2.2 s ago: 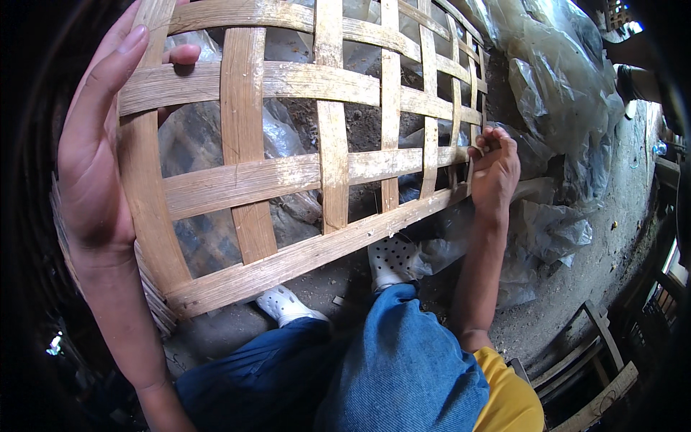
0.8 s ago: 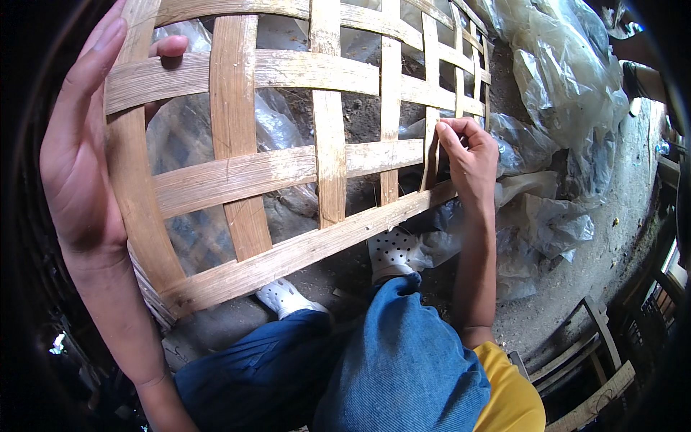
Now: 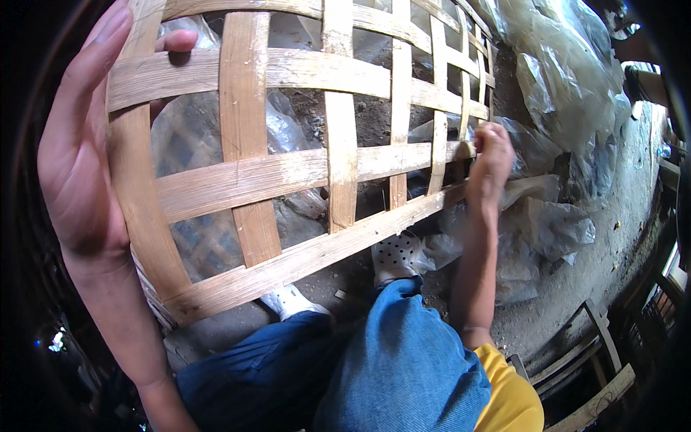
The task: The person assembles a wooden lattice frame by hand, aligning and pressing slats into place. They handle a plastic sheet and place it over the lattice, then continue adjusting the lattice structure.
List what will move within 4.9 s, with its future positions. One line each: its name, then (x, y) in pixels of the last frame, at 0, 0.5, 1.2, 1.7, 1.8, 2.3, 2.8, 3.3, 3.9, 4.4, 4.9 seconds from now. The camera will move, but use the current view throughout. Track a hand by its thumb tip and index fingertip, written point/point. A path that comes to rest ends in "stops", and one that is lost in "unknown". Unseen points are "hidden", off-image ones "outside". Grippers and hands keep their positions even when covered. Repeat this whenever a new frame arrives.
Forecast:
left hand: (92, 45)/outside (100, 43)/outside (118, 43)/(171, 2) (104, 44)/(160, 1) (101, 42)/outside (90, 47)/outside unknown
right hand: (486, 129)/(475, 130) (476, 127)/(474, 124) (450, 121)/(449, 129) (483, 129)/(485, 134) (451, 130)/(458, 135) (435, 125)/(445, 125) (433, 122)/(440, 128) (520, 126)/(522, 120) (436, 136)/(446, 137) (434, 134)/(441, 138) (492, 129)/(491, 127)

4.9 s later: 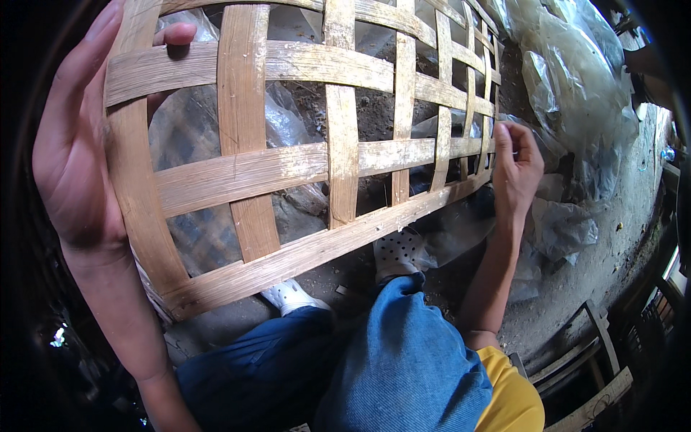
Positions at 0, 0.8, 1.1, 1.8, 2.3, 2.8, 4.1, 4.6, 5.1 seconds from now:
right hand: (497, 127)/(496, 125) (453, 126)/(451, 131) (452, 125)/(450, 131) (454, 118)/(450, 122) (452, 122)/(451, 124) (463, 74)/(466, 76) (400, 45)/(411, 44) (493, 57)/(493, 53) (471, 46)/(471, 34)

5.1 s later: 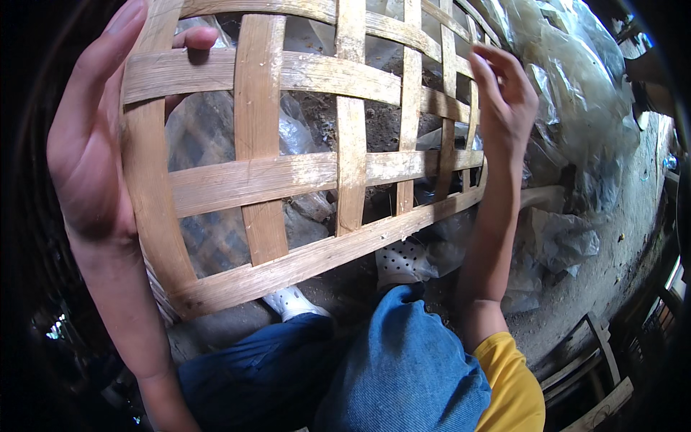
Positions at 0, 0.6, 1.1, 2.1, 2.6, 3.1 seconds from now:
right hand: (471, 59)/(471, 47) (421, 45)/(421, 31) (422, 42)/(420, 31) (421, 41)/(421, 33) (417, 41)/(420, 32) (426, 35)/(427, 31)

